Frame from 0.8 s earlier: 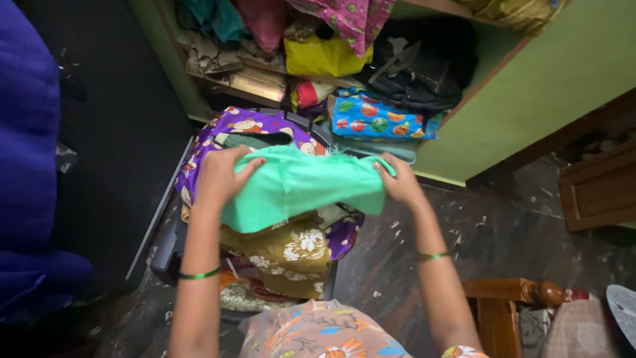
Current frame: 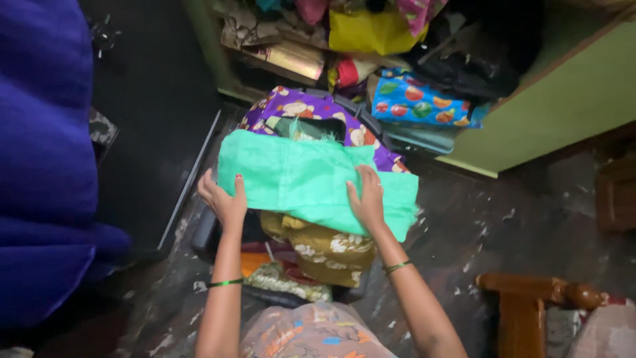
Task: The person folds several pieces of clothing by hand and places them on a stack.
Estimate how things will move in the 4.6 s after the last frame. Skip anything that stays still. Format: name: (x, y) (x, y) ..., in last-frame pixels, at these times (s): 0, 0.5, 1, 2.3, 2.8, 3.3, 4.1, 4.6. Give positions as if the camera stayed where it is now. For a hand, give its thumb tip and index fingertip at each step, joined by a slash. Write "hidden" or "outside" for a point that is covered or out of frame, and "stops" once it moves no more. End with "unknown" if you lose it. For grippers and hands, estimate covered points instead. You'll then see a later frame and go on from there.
mint green cloth: (316, 184) (308, 182) (309, 198) (305, 227) (312, 205) (317, 201) (275, 203) (277, 178)
left hand: (242, 178)/(213, 171) (222, 174)/(217, 168) (265, 182)/(250, 149) (219, 247)/(224, 239) (229, 208)/(204, 207) (248, 214)/(257, 221) (163, 190)/(143, 177) (159, 140)/(143, 130)
right hand: (348, 187)/(357, 170) (335, 167)/(345, 148) (332, 190)/(331, 187) (344, 283)/(339, 267) (347, 189)/(351, 178) (298, 238)/(314, 207) (384, 225)/(378, 223) (386, 235)/(398, 237)

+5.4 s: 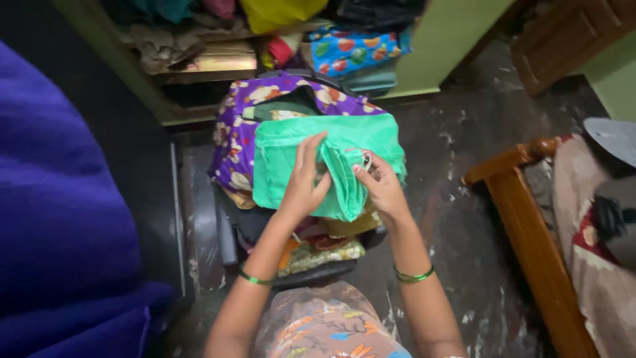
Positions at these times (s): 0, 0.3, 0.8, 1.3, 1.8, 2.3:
mint green cloth: (326, 159) (376, 199) (579, 280) outside (593, 322) (547, 277)
left hand: (331, 173)/(326, 135) (423, 213)/(432, 195) (604, 265)/(609, 258) outside outside (604, 245)/(604, 235)
right hand: (356, 165)/(350, 154) (451, 200)/(443, 187) outside outside outside (635, 239)/(618, 237)

